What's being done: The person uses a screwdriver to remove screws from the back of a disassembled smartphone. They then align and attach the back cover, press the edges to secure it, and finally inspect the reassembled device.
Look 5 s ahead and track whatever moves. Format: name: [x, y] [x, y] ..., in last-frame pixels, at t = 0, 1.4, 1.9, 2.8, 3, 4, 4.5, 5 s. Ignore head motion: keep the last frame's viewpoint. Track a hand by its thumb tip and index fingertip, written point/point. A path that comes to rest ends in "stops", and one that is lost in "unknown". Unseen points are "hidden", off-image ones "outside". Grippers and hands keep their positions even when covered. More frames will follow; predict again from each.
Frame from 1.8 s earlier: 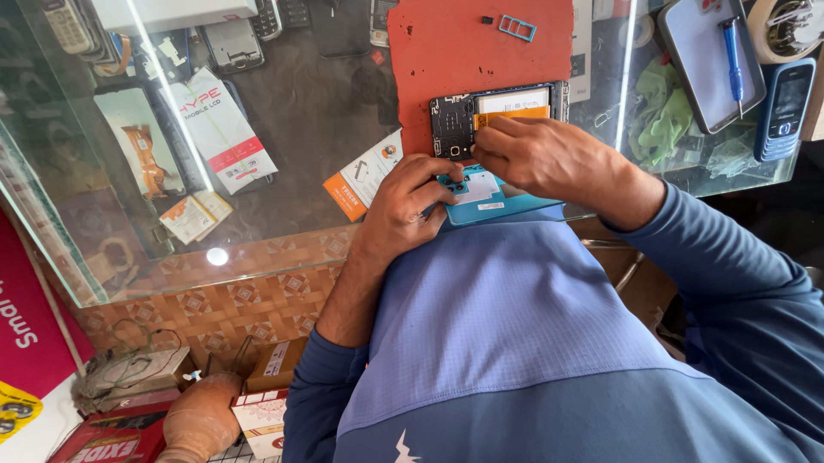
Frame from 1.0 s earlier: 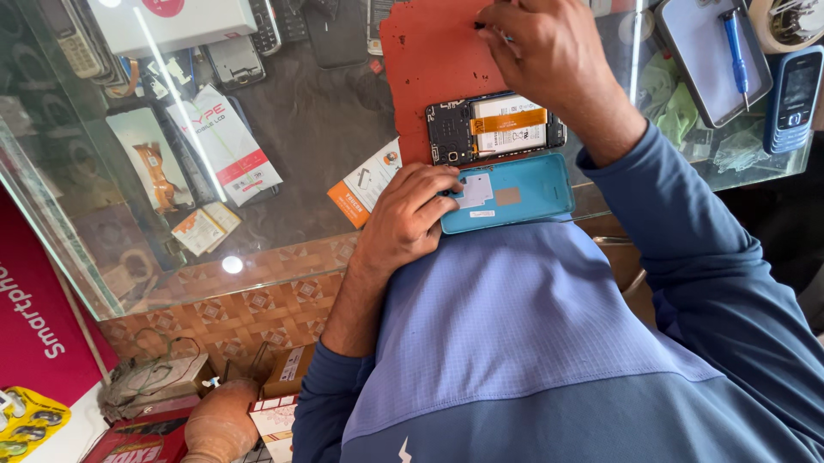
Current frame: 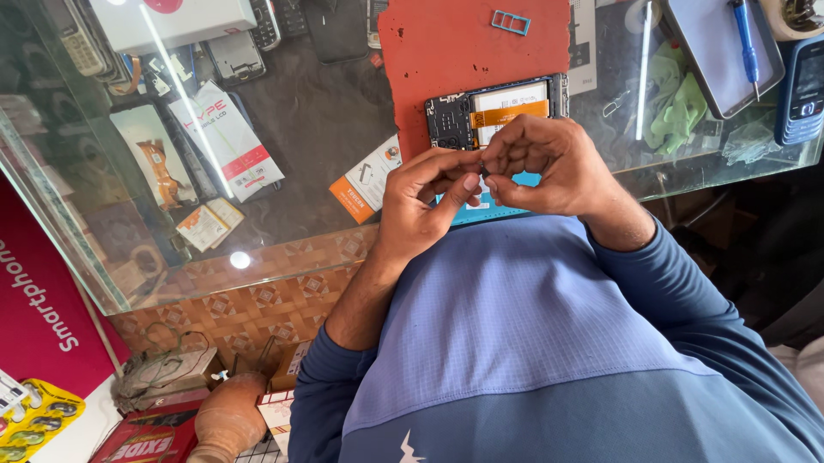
teal phone back cover: [500, 197] [500, 197] [500, 197] [500, 197] [500, 197] [515, 179] [499, 127] [498, 122]
left hand: [473, 179]/[478, 155] [422, 136]/[417, 129] [423, 136]/[419, 131] [422, 135]/[421, 131] [421, 136]/[419, 131] [459, 222]/[453, 210] [438, 116]/[428, 97] [457, 170]/[442, 113]
right hand: [494, 181]/[488, 165] [475, 144]/[487, 135] [473, 146]/[483, 138] [478, 146]/[498, 135] [474, 148]/[491, 138] [612, 155]/[609, 129] [533, 161]/[527, 109] [530, 158]/[516, 112]

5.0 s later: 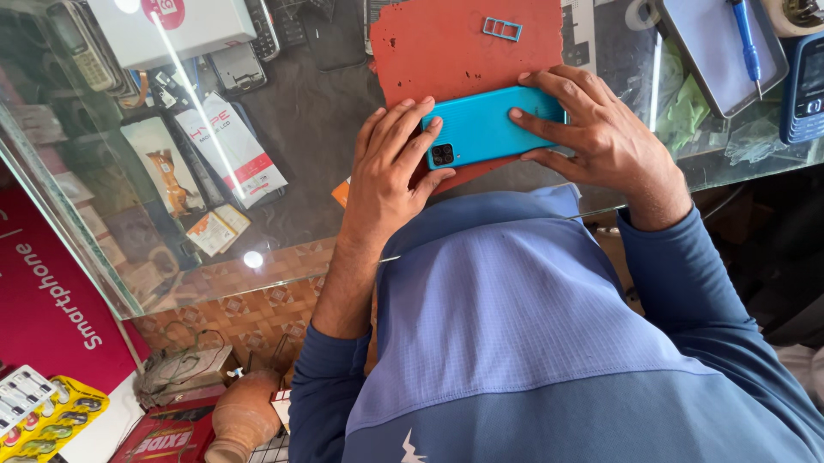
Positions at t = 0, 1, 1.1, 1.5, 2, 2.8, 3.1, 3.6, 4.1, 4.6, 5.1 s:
smartphone body: [493, 123] [486, 124] [484, 124] [492, 120] [497, 120] [544, 110] [514, 143] [478, 127] [482, 129] [504, 122] [528, 116]
teal phone back cover: [494, 126] [485, 125] [484, 126] [490, 117] [494, 119] [536, 112] [506, 138] [473, 123] [477, 128] [499, 120] [521, 116]
left hand: [455, 174]/[439, 120] [450, 169]/[436, 113] [452, 169]/[437, 113] [462, 148]/[456, 117] [464, 132]/[473, 108] [514, 127]/[525, 101] [515, 165]/[507, 124] [412, 149]/[408, 121] [463, 137]/[454, 126] [473, 139]/[480, 111] [513, 125]/[518, 98]
right hand: [526, 161]/[510, 118] [514, 168]/[501, 101] [519, 165]/[502, 98] [527, 142]/[521, 116] [526, 126]/[525, 106] [569, 130]/[584, 94] [540, 147]/[559, 118] [506, 138]/[518, 104] [508, 135]/[507, 121] [530, 126]/[536, 106] [553, 122]/[556, 97]

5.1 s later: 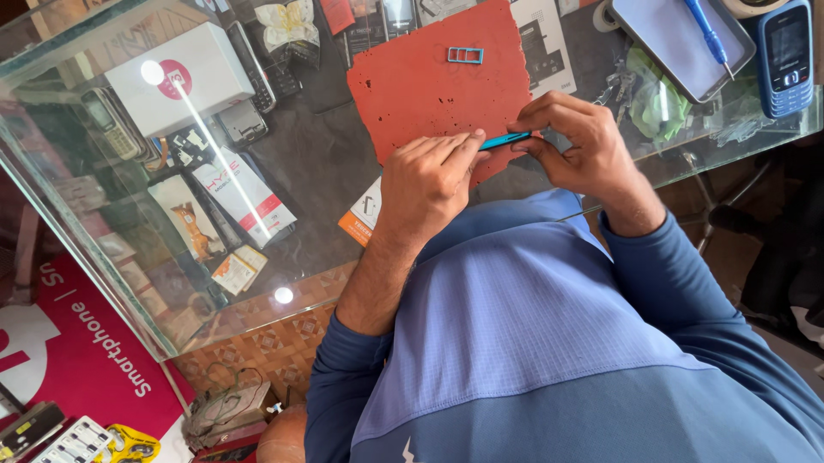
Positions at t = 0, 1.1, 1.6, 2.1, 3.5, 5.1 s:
smartphone body: [489, 144] [467, 155] [566, 106] [535, 127] [497, 159] [442, 147]
teal phone back cover: [489, 143] [467, 147] [546, 105] [516, 131] [471, 170] [471, 142]
teal SIM tray: [465, 55] [465, 55] [467, 53] [427, 86] hidden hidden
left hand: [478, 153]/[478, 131] [454, 158]/[452, 134] [471, 61]/[465, 39] [440, 88]/[442, 64] [454, 151]/[450, 102] [449, 130]/[439, 102]
right hand: [516, 145]/[513, 125] [468, 184]/[466, 134] [565, 135]/[534, 113] [547, 158]/[515, 145] [508, 190]/[479, 151] outside

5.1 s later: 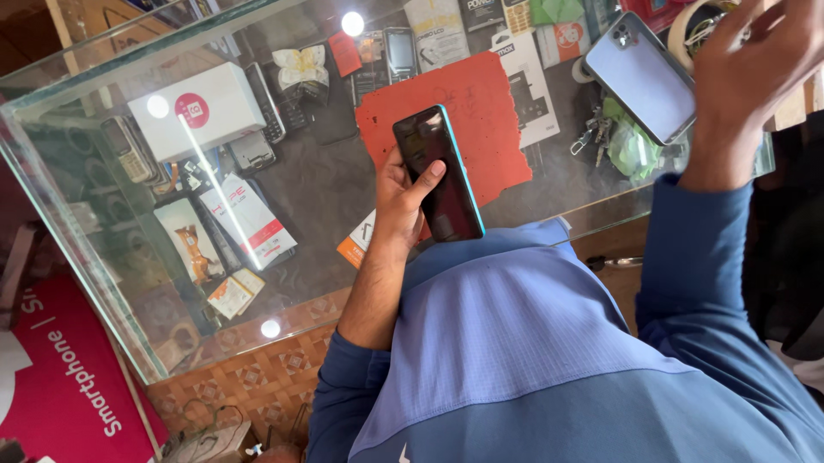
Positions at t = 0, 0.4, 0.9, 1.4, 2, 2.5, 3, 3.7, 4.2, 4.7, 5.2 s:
smartphone body: [438, 174] [402, 181] [428, 165] [412, 166] [421, 135] [420, 152] [406, 167] [412, 163] [415, 166] [423, 163] [429, 162]
teal phone back cover: [463, 170] [402, 181] hidden hidden hidden hidden hidden hidden hidden hidden hidden
grey-blue phone case: [641, 77] [563, 88] [427, 164] [411, 164] [423, 135] [423, 152] [406, 167] [412, 163] [414, 167] [423, 163] [431, 163]
left hand: [444, 159]/[435, 135] [388, 160]/[412, 116] [374, 155]/[442, 125] [414, 152]/[401, 109] [385, 130]/[368, 105] [350, 139]/[447, 110] [333, 154]/[429, 145] [345, 146]/[439, 140] [350, 147]/[441, 145] [359, 138]/[447, 140] [368, 129]/[453, 134]
right hand: outside [559, 110]/[578, 103] [440, 167]/[446, 99] [440, 200]/[428, 149] [469, 170]/[470, 140] [472, 185]/[458, 176] [500, 133]/[473, 144] [499, 130]/[472, 143] [488, 137]/[466, 155] [483, 136]/[467, 156] [488, 128]/[474, 153]

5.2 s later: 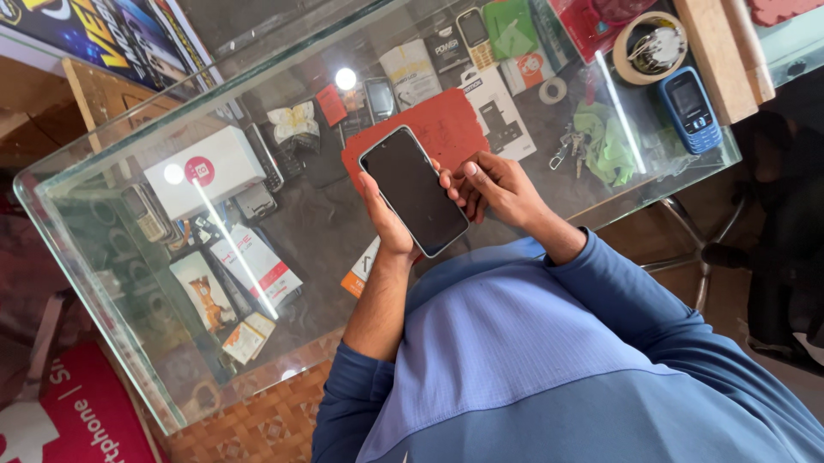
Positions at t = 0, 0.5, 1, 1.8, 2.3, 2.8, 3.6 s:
smartphone body: [413, 190] [418, 192] [407, 194] [415, 192] [413, 193] [413, 199] [501, 144]
grey-blue phone case: [413, 190] [418, 192] [407, 194] [415, 192] [413, 193] [413, 199] [501, 144]
left hand: [354, 168]/[432, 163] [356, 169]/[437, 165] [349, 170]/[428, 165] [358, 168]/[443, 167] [357, 168]/[436, 168] [357, 172]/[434, 169] [382, 193]/[419, 137]
right hand: [462, 154]/[454, 178] [464, 156]/[453, 176] [452, 163]/[444, 179] [452, 160]/[447, 176] [447, 158]/[440, 176] [444, 170]/[439, 176] [496, 145]/[496, 131]

